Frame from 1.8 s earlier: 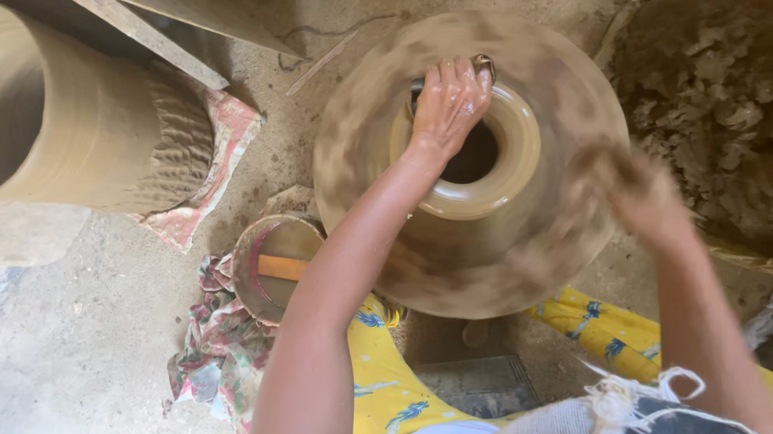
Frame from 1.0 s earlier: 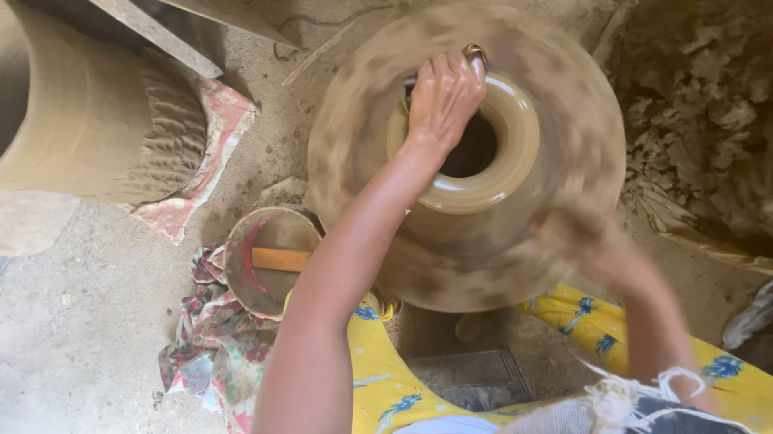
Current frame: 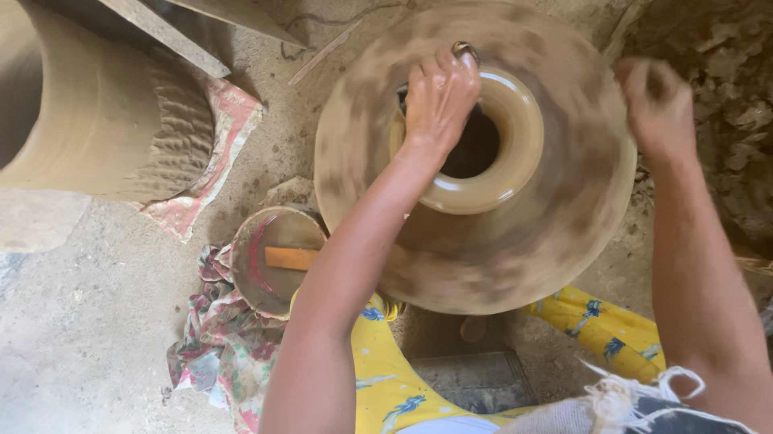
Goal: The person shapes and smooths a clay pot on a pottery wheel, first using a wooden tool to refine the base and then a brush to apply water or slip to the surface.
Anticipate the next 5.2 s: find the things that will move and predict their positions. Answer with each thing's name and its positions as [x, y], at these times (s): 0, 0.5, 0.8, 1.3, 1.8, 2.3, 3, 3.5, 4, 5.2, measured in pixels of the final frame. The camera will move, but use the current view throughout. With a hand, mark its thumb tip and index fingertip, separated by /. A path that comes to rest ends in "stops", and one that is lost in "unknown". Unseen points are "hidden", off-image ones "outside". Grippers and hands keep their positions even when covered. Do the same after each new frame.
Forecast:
dark wet smoothing cloth: [438, 75] [441, 78] [439, 76] [434, 83] [434, 82] [429, 80] [427, 84] [427, 98] [425, 85] [427, 87]
left hand: [451, 74]/[454, 72] [456, 71]/[456, 60] [450, 68]/[450, 61] [447, 71]/[448, 67] [444, 78]/[446, 79] [438, 73]/[439, 67] [436, 85]/[438, 72] [446, 106]/[430, 65] [439, 86]/[433, 64] [437, 89]/[429, 63]
right hand: [635, 61]/[621, 67] [458, 334]/[458, 321] [609, 123]/[601, 122] [465, 324]/[477, 308] [668, 62]/[664, 63] [528, 309]/[501, 269] [454, 347]/[448, 336] [647, 114]/[656, 133] [552, 310]/[516, 271] [465, 350]/[458, 336]

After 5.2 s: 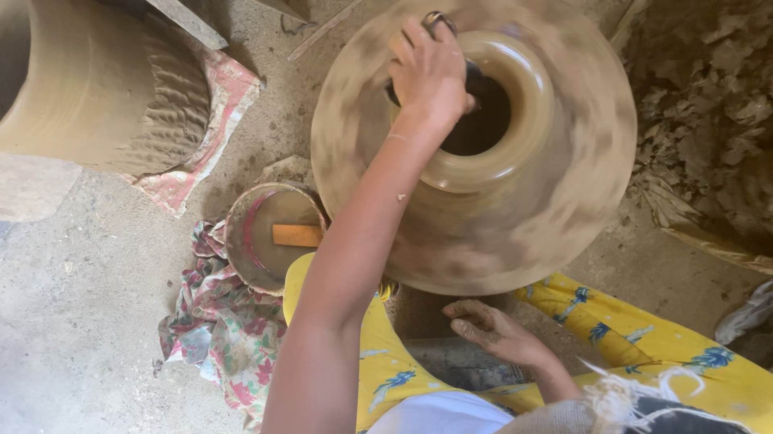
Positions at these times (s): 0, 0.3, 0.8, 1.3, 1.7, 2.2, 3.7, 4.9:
wet clay pot: [471, 115] [476, 113] [473, 115] [476, 114] [472, 113] [472, 112] [478, 115] [491, 97]
left hand: [440, 61]/[433, 31] [448, 42]/[446, 28] [437, 57]/[440, 30] [433, 56]/[436, 42] [431, 60]/[432, 35] [432, 46]/[428, 31] [424, 61]/[416, 38] [444, 67]/[443, 67]
right hand: [455, 325]/[448, 313] [456, 327]/[449, 306] [650, 19]/[658, 21] [459, 330]/[448, 320] [648, 18]/[654, 22] [459, 332]/[449, 319] [641, 110]/[660, 136] [469, 316]/[459, 296]

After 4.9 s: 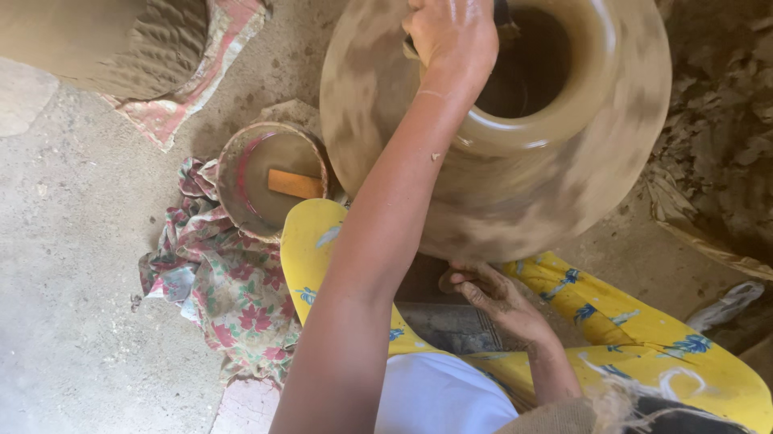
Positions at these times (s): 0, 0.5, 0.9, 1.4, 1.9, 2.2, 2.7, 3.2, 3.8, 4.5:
round pottery wheel: [495, 94] [495, 102] [492, 99] [495, 97] [489, 112] [490, 97] [487, 114] [487, 95] [489, 106] [498, 104]
wet clay pot: [513, 63] [504, 64] [503, 61] [509, 67] [502, 71] [503, 66] [498, 74] [502, 64] [503, 63] [512, 68]
dark wet smoothing cloth: [465, 19] [455, 2] outside outside [455, 4] outside [452, 11] [454, 1] [462, 7] [464, 10]
left hand: [468, 23]/[467, 23] [492, 42]/outside [472, 28]/outside [481, 26]/outside [467, 26]/outside [467, 16]/outside [463, 24]/outside [456, 6]/outside [455, 7]/outside [454, 7]/outside
right hand: [462, 288]/[453, 268] [466, 289]/[458, 268] [465, 290]/[459, 267] [685, 84]/[675, 78] [586, 223]/[561, 221] [492, 264]/[475, 257] [699, 34]/[684, 72] [492, 268]/[480, 249] [630, 167]/[625, 198] [692, 24]/[701, 11]

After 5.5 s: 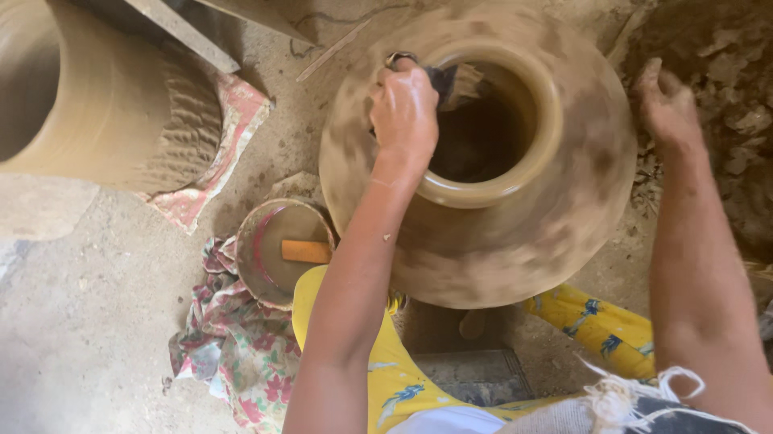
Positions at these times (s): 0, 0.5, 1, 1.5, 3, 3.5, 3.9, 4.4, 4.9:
wet clay pot: [473, 124] [473, 124] [475, 123] [476, 128] [479, 122] [488, 117] [494, 118] [483, 116] [485, 114]
dark wet smoothing cloth: [430, 82] [426, 79] [428, 80] [426, 80] [428, 73] [442, 76] [444, 76] [430, 67] [428, 73]
left hand: [427, 89]/[405, 71] [421, 86]/[401, 72] [423, 90]/[403, 78] [423, 87]/[400, 76] [417, 84]/[398, 78] [427, 83]/[419, 91] [429, 83]/[418, 92] [426, 82]/[401, 78] [421, 87]/[402, 83]
right hand: [641, 62]/[655, 69] [464, 340]/[451, 323] [654, 63]/[662, 66] [444, 341]/[441, 327] [434, 344]/[429, 328] [436, 348]/[430, 330] [566, 283]/[550, 237] [609, 201]/[591, 213] [455, 340]/[450, 325]

